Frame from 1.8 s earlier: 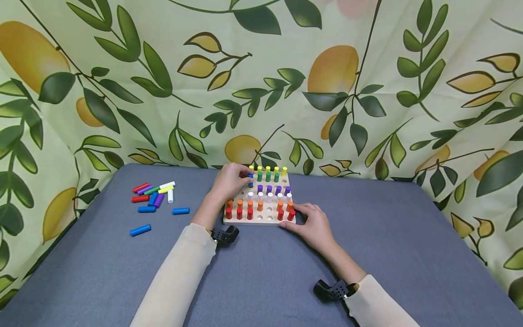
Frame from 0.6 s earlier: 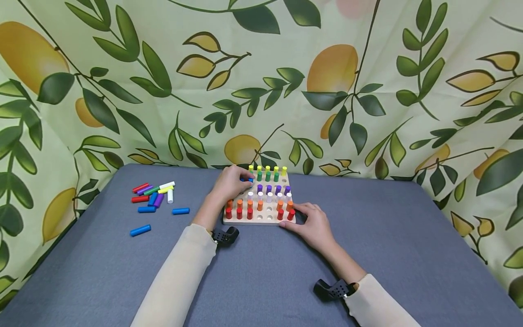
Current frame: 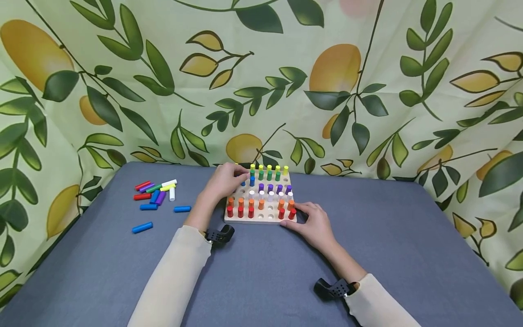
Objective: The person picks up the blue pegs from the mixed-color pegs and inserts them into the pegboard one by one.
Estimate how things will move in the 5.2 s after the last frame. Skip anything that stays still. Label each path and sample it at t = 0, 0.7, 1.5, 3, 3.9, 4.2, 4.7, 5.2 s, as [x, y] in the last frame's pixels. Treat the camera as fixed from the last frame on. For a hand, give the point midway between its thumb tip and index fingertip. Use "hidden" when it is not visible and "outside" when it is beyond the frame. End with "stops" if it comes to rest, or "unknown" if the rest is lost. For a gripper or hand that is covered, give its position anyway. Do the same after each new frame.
blue peg: [182, 209] [182, 209] [182, 209] [192, 205] [222, 185] [239, 180] [256, 170] [261, 171]
left hand: [251, 175] [207, 184] [183, 204] [197, 205] [228, 186] [245, 181] [261, 170] [264, 170]

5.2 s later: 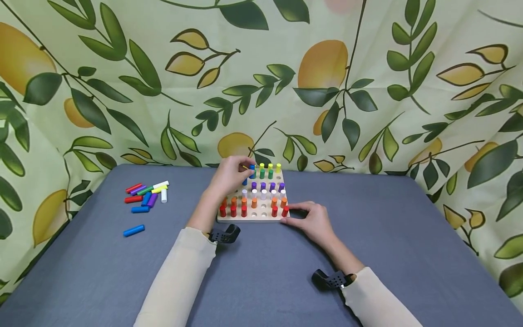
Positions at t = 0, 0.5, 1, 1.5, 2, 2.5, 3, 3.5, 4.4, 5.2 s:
left hand: [256, 169] [256, 170] [259, 175] [258, 175] [257, 175] [256, 176] [256, 177] [255, 178] [211, 184] [143, 223]

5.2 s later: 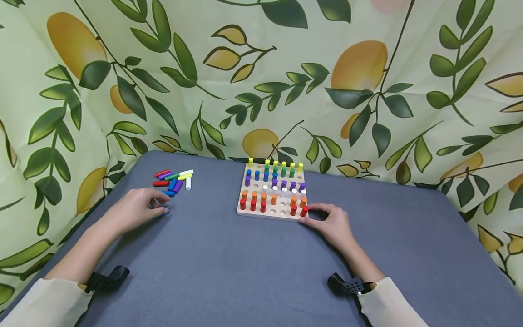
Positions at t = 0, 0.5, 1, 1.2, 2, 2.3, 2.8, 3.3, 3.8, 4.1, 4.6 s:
blue peg: [160, 211] [164, 212] [179, 206] [188, 201] [252, 162] [264, 162] [282, 166] [287, 169] [287, 173] stops
left hand: [169, 208] [169, 213] [182, 208] [191, 204] [255, 165] [269, 161] [286, 165] [292, 169] [291, 173] [290, 175] [289, 176]

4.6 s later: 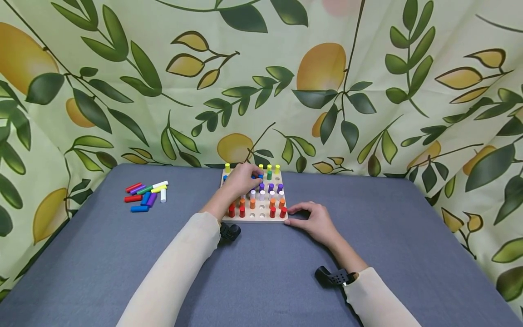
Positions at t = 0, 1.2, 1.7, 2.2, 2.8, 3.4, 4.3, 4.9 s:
left hand: [266, 179] [253, 174] [225, 183] [191, 199] [163, 203] [141, 203] [144, 211] [145, 208]

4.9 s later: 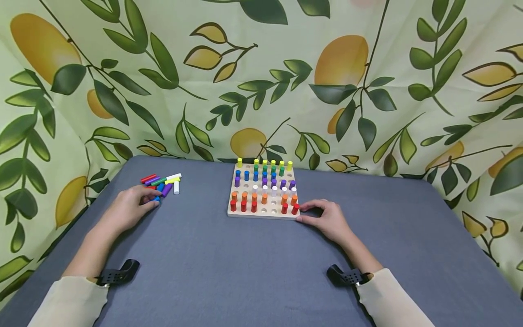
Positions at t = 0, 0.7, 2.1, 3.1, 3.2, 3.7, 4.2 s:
blue peg: [154, 200] [168, 191] [269, 152] [283, 163] [283, 164] stops
left hand: [159, 200] [173, 194] [272, 148] [287, 160] [288, 161] [287, 163] [286, 165]

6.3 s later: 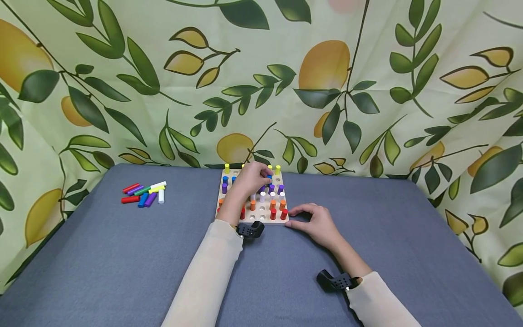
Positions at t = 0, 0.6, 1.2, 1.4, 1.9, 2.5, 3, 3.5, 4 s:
left hand: [274, 178] [274, 178] [274, 180] [276, 179] [272, 174] [233, 176] [177, 180] [148, 188] [144, 194]

